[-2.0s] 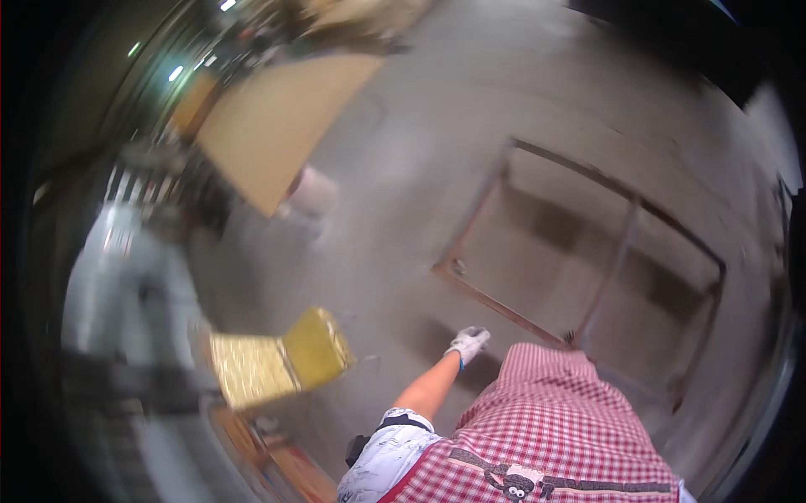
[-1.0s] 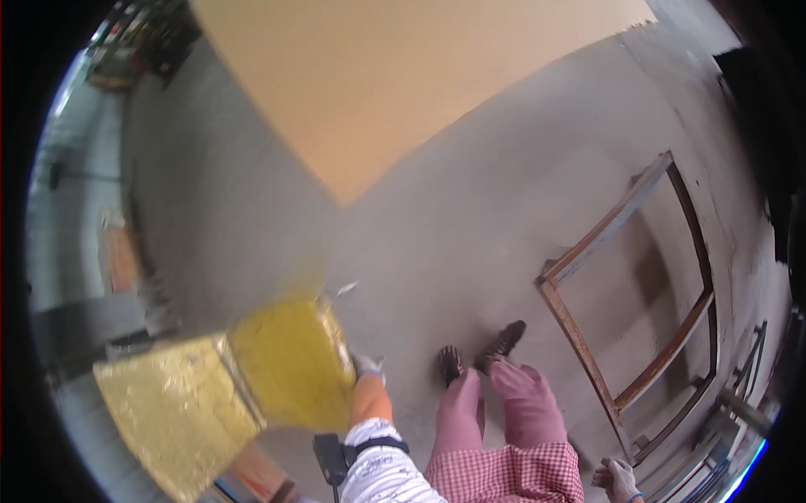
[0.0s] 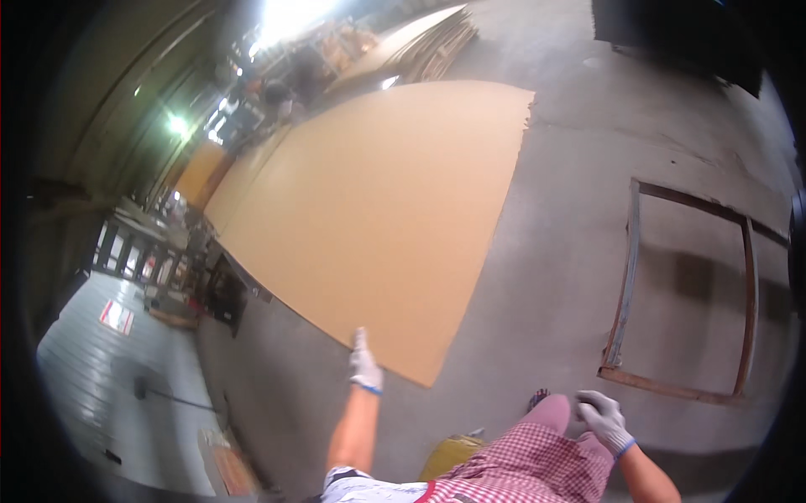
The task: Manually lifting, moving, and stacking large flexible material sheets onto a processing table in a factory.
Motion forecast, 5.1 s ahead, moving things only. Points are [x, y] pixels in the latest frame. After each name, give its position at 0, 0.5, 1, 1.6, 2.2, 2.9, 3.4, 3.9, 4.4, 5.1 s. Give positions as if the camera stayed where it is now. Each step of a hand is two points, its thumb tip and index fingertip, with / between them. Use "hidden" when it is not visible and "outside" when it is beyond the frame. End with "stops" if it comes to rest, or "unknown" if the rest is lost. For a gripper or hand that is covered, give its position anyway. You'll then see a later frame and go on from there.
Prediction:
large tan sheet: [378, 214] [533, 370] [745, 354] [749, 333] [724, 317] [717, 319] [698, 308] [737, 313] [735, 304] [760, 331]
left hand: [359, 332]/[378, 325] [268, 352]/[286, 349] [382, 368]/[403, 360] [671, 404]/[672, 403] [564, 342]/[548, 342] [645, 356]/[644, 340] [571, 366]/[562, 357] [569, 351]/[566, 339] [571, 349]/[556, 342] [590, 246]/[586, 249]
right hand: [586, 410]/[584, 398] [678, 428]/[671, 413] unknown

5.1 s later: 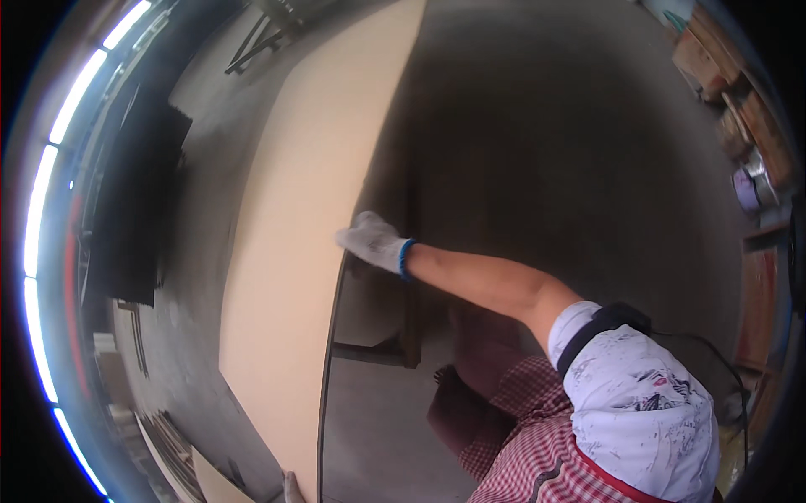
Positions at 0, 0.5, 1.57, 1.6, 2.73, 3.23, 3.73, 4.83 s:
large tan sheet: [302, 201] [326, 257] [330, 294] [330, 290] [317, 164] stops
large tan sheet: [220, 482] [220, 482] [220, 482] [220, 482] [220, 482] outside outside [312, 473]
left hand: [290, 477]/[297, 470] [367, 451]/[365, 452] [459, 401]/[454, 405] [458, 399]/[454, 402] outside outside outside outside
right hand: [343, 238]/[358, 239] [412, 245]/[420, 248] [468, 279]/[480, 287] [468, 272]/[479, 279] [455, 375]/[442, 364] [346, 444]/[362, 447] [284, 406]/[293, 414] [365, 53]/[360, 68]

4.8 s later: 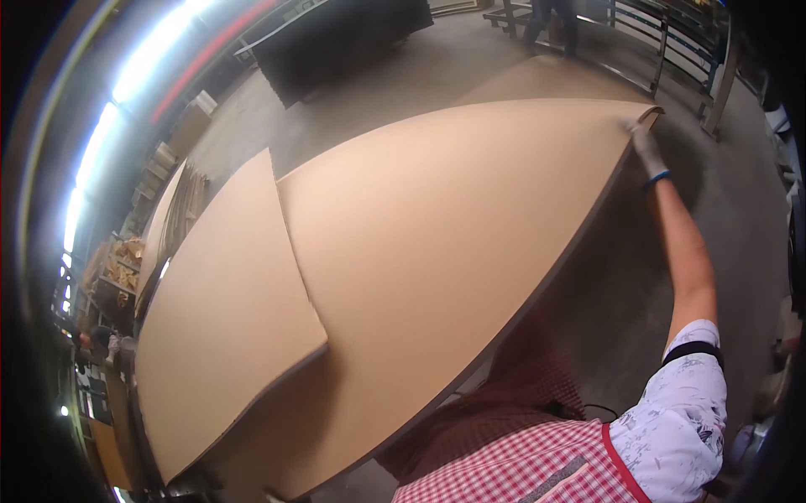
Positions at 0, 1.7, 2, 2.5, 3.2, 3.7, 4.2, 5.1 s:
large tan sheet: [435, 251] [508, 183] [469, 204] [476, 226] [533, 152] stops
large tan sheet: [220, 314] [220, 314] [220, 314] [220, 314] [308, 286] [357, 255] [511, 271] hidden
large tan sheet: hidden hidden hidden [176, 379] [176, 379] [217, 371] [307, 308] [291, 340]
left hand: [260, 491]/[273, 480] [437, 361]/[440, 370] [440, 359]/[436, 367] [439, 362]/[433, 374] [309, 397]/[311, 385] [257, 470]/[265, 450] [465, 297]/[481, 301] [232, 500]/[230, 484]
right hand: [620, 118]/[610, 122] [573, 244]/[580, 248] [572, 240]/[578, 245] [583, 251]/[592, 259] [419, 263]/[421, 275] [454, 245]/[460, 262] [467, 316]/[466, 305] [550, 266]/[531, 257]

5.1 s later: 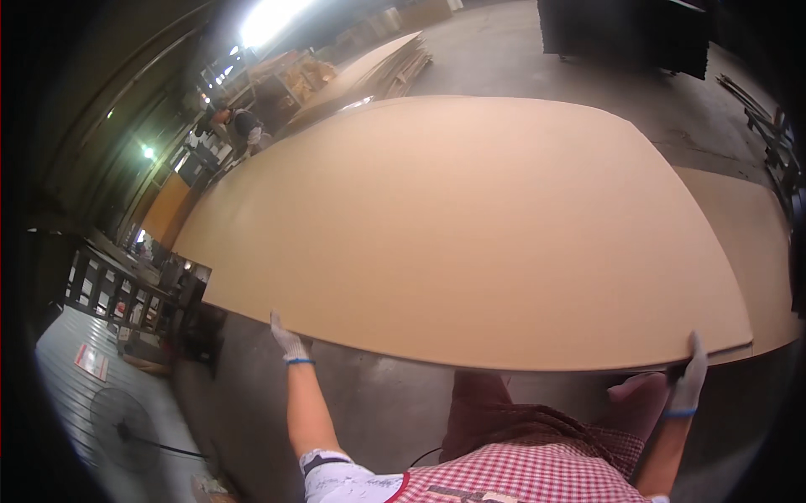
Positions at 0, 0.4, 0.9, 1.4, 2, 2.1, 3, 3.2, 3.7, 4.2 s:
large tan sheet: [460, 233] [524, 210] [729, 230] [705, 261] [642, 267] [652, 264] [677, 288] [668, 291] [634, 297] [633, 280]
left hand: [274, 310]/[288, 296] [310, 264]/[316, 260] [467, 275]/[474, 280] [670, 358]/[672, 359] [489, 318]/[482, 319] [496, 323]/[494, 328] [534, 339]/[532, 344] [531, 349]/[529, 352] [537, 360]/[529, 357] [549, 355]/[536, 354]
right hand: [703, 343]/[692, 328] [764, 319]/[753, 307] unknown

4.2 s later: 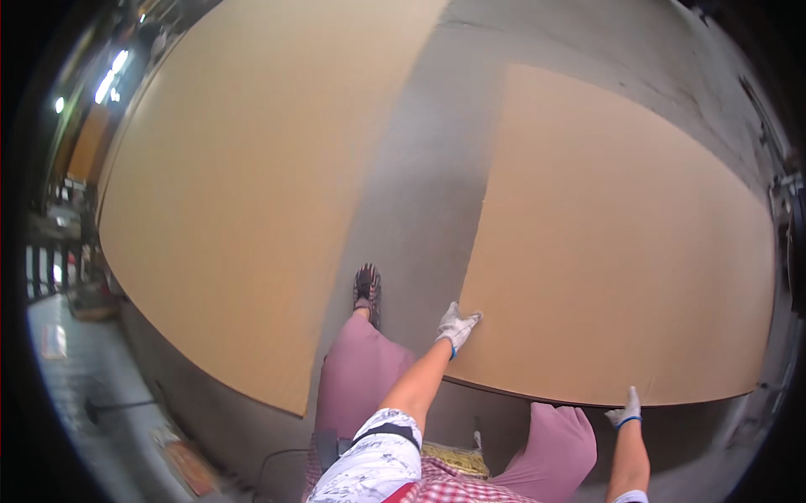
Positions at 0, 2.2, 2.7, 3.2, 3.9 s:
large tan sheet: [246, 189] [572, 259] [690, 251] [651, 242] [663, 258]
left hand: [478, 313]/[462, 303] [233, 388]/[260, 368] [314, 395]/[367, 379] [425, 317]/[427, 320] [423, 346]/[416, 340]

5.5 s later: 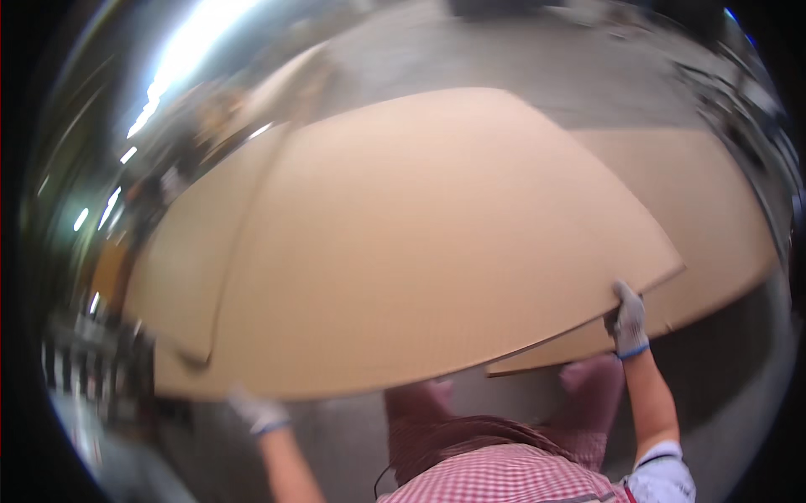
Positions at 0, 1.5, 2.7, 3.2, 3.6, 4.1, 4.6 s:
large tan sheet: [416, 245] [602, 235] [570, 264] [573, 251] [667, 262] stops
large tan sheet: [195, 251] [195, 251] [195, 251] [273, 274] [344, 274] [553, 314] [587, 242]
left hand: [254, 385]/[258, 375] [432, 329]/[429, 322] [467, 341]/[454, 341] [252, 391]/[271, 374] [420, 405]/[407, 388] [203, 418]/[213, 413] [614, 355]/[624, 357]
right hand: [621, 278]/[613, 274] [663, 321]/[661, 322] [642, 359]/[640, 363] [592, 344]/[593, 339] [506, 372]/[510, 354] [776, 310]/[772, 308] [675, 290]/[670, 286]

